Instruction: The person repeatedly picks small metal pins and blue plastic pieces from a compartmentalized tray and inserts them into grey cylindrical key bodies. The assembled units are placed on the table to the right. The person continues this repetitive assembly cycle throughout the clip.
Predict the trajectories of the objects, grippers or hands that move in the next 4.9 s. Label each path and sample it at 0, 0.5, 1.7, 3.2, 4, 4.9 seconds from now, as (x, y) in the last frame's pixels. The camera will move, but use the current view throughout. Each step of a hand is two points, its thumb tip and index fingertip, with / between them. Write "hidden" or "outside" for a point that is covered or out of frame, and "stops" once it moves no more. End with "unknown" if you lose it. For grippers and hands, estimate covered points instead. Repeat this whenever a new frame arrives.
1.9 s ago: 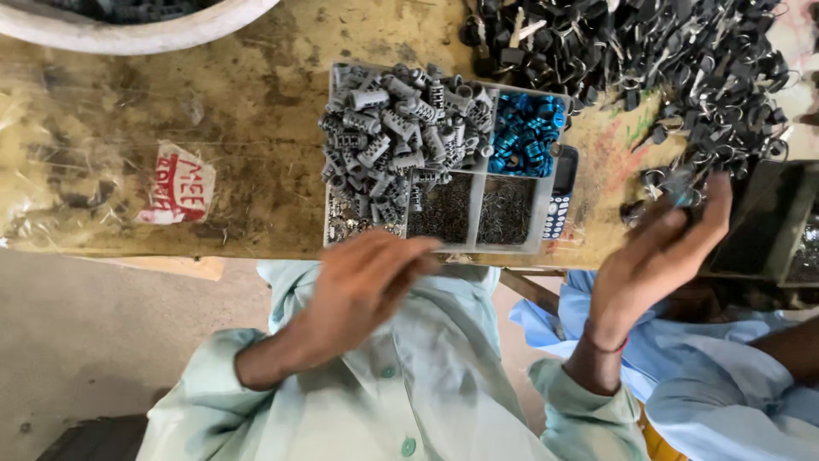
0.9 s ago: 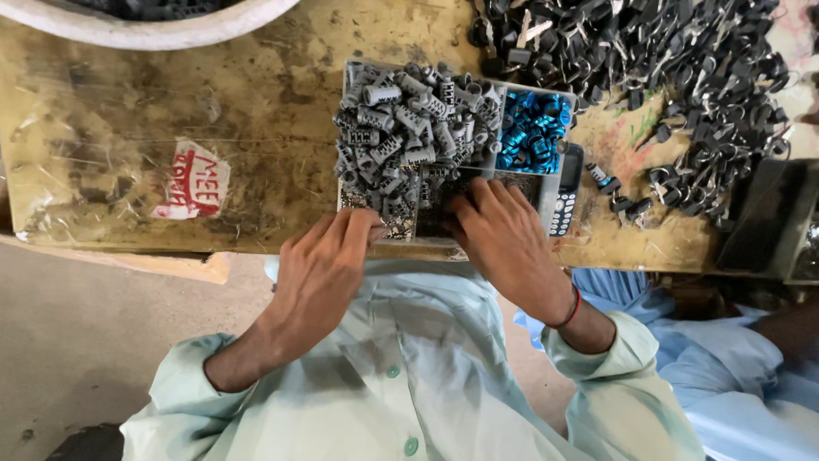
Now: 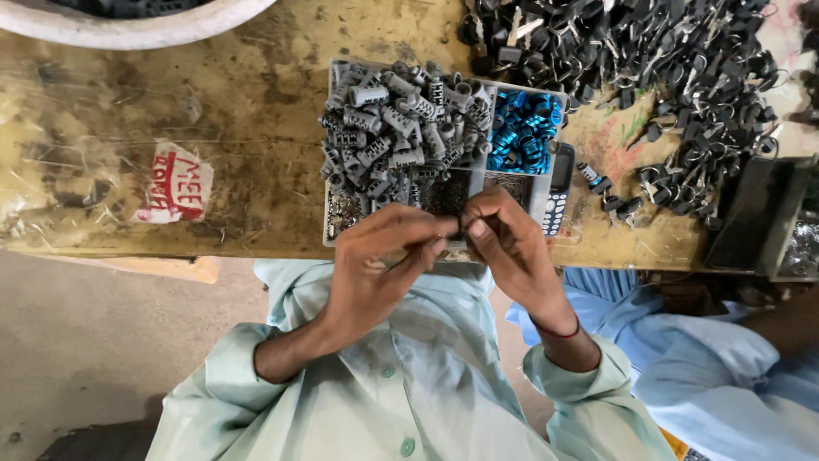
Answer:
small metal shutter with pin and spring: (450, 234) (435, 223) (447, 246) (458, 252) (453, 263) (459, 284)
left hand: (434, 244)/(445, 227) (429, 224)/(431, 209) (437, 246)/(443, 235) (443, 253)/(452, 243) (442, 271)/(446, 277) (451, 286)/(453, 281)
right hand: (474, 223)/(469, 224) (460, 223)/(462, 221) (494, 227)/(499, 220) (465, 256)/(474, 248) (459, 273)/(461, 270) (489, 130)/(502, 103)

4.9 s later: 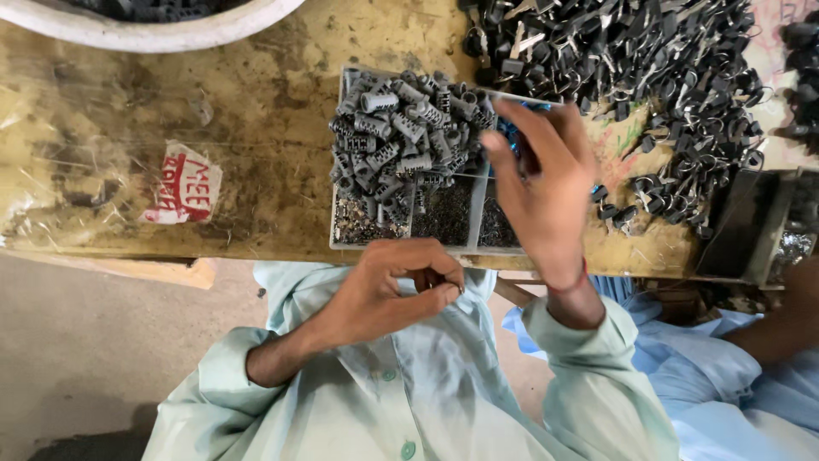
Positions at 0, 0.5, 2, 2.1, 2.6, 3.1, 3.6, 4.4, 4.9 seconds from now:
blue-capped lock cylinder with black keys: (599, 195) (599, 195) (599, 195) (599, 195) (599, 195) (599, 195) (599, 195) (518, 250) (481, 308)
grey slotted lock cylinder: hidden (479, 251) hidden hidden hidden (462, 254) (454, 272) (459, 268) (455, 260)
blue cap: hidden hidden (541, 117) (545, 133) (531, 156) (475, 258) (464, 274) (470, 272) (458, 272)
left hand: (451, 292)/(453, 287) (460, 282)/(465, 275) (457, 283)/(468, 270) (456, 281)/(464, 271) (453, 279)/(458, 269) (445, 282)/(462, 265) (457, 288)/(467, 258) (461, 281)/(469, 254) (455, 302)/(464, 282)
right hand: (490, 140)/(503, 114) (481, 270)/(478, 230) (527, 106)/(538, 97) (524, 113)/(538, 102) (538, 147)/(541, 139) (489, 273)/(480, 250) (468, 272)/(461, 238) (505, 263)/(546, 249) (464, 332)/(467, 279)

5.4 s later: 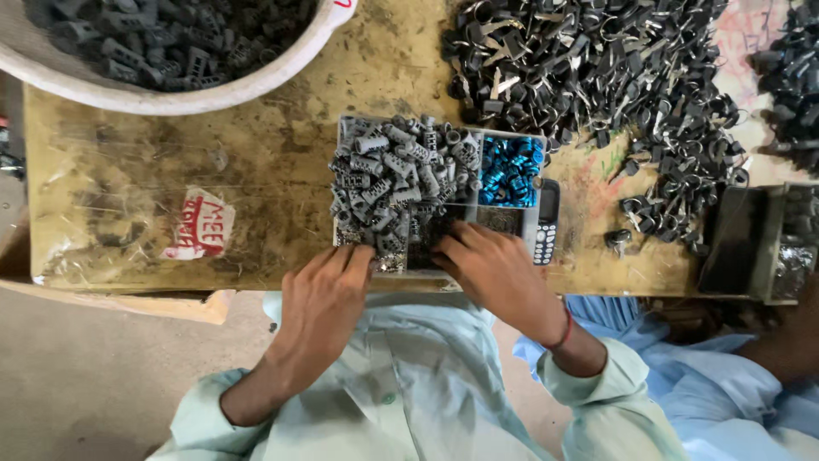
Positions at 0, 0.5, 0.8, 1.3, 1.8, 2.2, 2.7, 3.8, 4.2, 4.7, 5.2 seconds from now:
small metal shutter with pin and spring: hidden hidden hidden (425, 279) (448, 277) (448, 287) (444, 285) (461, 289) (463, 296) (447, 311) (452, 322)
left hand: (364, 268)/(366, 259) (367, 267)/(363, 264) (374, 280)/(365, 273) (416, 286)/(420, 272) (434, 280)/(443, 268) (441, 294)/(441, 282) (437, 287)/(439, 277) (448, 294)/(454, 288) (451, 297)/(457, 290) (442, 322)/(445, 314) (444, 325)/(445, 323)
right hand: (439, 262)/(446, 249) (440, 258)/(443, 246) (451, 257)/(450, 244) (466, 267)/(459, 271) (456, 277)/(447, 273) (461, 290)/(464, 250) (504, 251)/(506, 242) (466, 297)/(472, 291) (468, 300)/(474, 296) (448, 324)/(455, 311) (439, 232)/(437, 220)

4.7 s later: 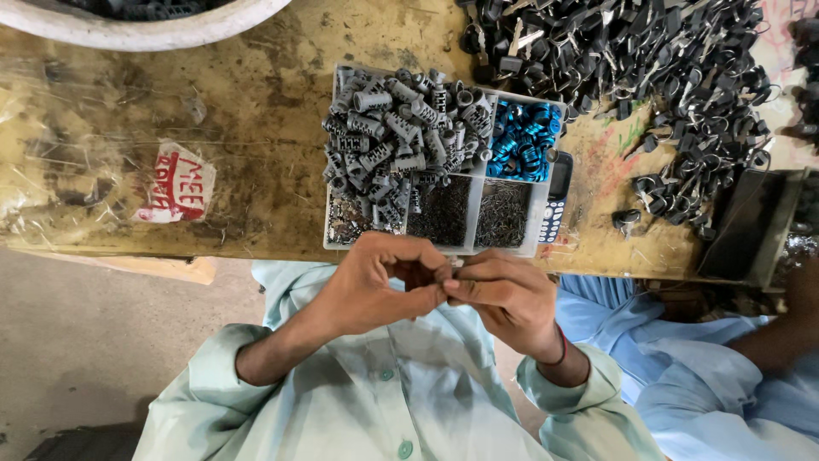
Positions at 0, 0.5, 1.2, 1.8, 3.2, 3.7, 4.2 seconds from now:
grey slotted lock cylinder: hidden hidden (470, 259) (461, 266) (468, 257) (456, 266) (463, 293)
blue cap: hidden hidden hidden hidden (491, 253) (464, 272) (471, 299)
small metal shutter with pin and spring: (445, 283) (450, 295) (453, 279) (452, 267) hidden hidden hidden
left hand: (439, 294)/(443, 286) (442, 298)/(442, 295) (444, 281)/(448, 275) (444, 273)/(435, 272) (433, 281)/(461, 265) (429, 298)/(447, 285) (453, 307)/(471, 279)
right hand: (445, 296)/(455, 284) (441, 199)/(440, 186) (470, 267)/(475, 244) (484, 260)/(465, 248) (491, 270)/(492, 242) (468, 276)/(471, 236) (477, 305)/(468, 268)

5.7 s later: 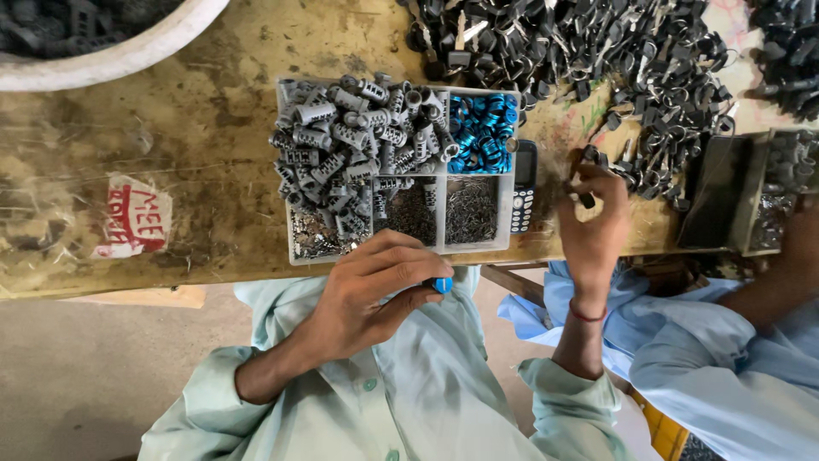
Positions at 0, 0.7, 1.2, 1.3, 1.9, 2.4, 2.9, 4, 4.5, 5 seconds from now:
black-headed keys on a ring: (582, 193) (589, 197) (595, 199) (560, 180) (575, 195) stops
grey slotted lock cylinder: (429, 282) (529, 225) (582, 195) (561, 164) (569, 164) stops
blue cap: (442, 284) (429, 265) (590, 197) (560, 174) (571, 175) stops
small metal shutter with pin and spring: hidden hidden hidden hidden hidden (407, 255) (427, 252) (423, 259) stops
left hand: (434, 299)/(442, 272) (404, 282)/(425, 250) (397, 271)/(402, 240) (347, 248)/(348, 231) (338, 249)/(324, 247) (394, 260)/(396, 248) (415, 259)/(423, 241) (411, 271)/(415, 254) (419, 263)/(422, 251) (419, 269)/(423, 256)
right hand: (564, 192)/(580, 184) (475, 274)/(455, 234) (593, 215)/(623, 177) (556, 216)/(562, 178) (427, 236)/(424, 220) (434, 233)/(432, 237) (442, 254)/(417, 255) (432, 263)/(439, 250) (489, 227)/(486, 208) (482, 216)/(483, 206)

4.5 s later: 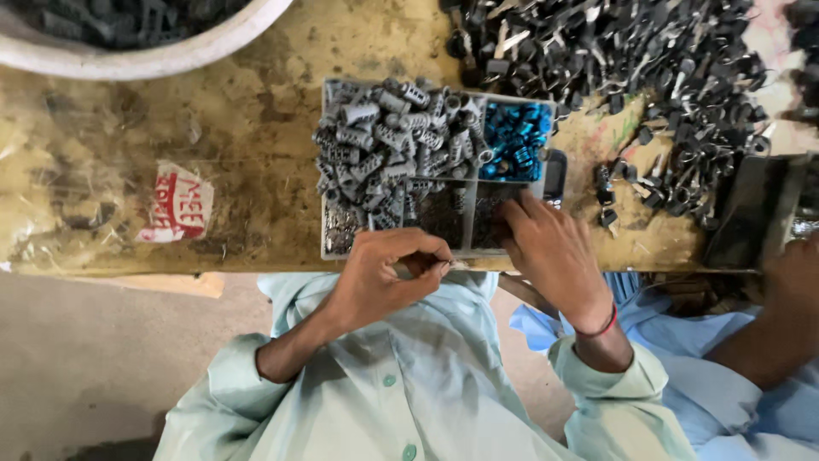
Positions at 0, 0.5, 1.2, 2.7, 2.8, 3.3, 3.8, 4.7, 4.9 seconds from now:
grey slotted lock cylinder: (459, 200) (459, 200) (459, 200) (480, 214) (468, 228) (460, 263) (453, 264) hidden hidden
blue cap: hidden hidden hidden hidden hidden hidden hidden (518, 135) (532, 162)
small metal shutter with pin and spring: (452, 262) (452, 265) (458, 270) (451, 289) (450, 279) (452, 268) hidden hidden hidden
left hand: (442, 267)/(446, 255) (442, 273)/(447, 260) (448, 276)/(450, 264) (443, 294)/(446, 290) (442, 285)/(445, 279) (445, 271)/(442, 271) (444, 271)/(434, 272) (455, 287)/(455, 274) (455, 285)/(457, 270)
right hand: (513, 236)/(511, 217) (506, 224)/(508, 214) (520, 224)/(524, 221) (468, 217)/(473, 205) (473, 247)/(475, 231) (475, 264)/(461, 242) (481, 264)/(455, 250) (521, 135)/(527, 131) (550, 155)/(538, 166)

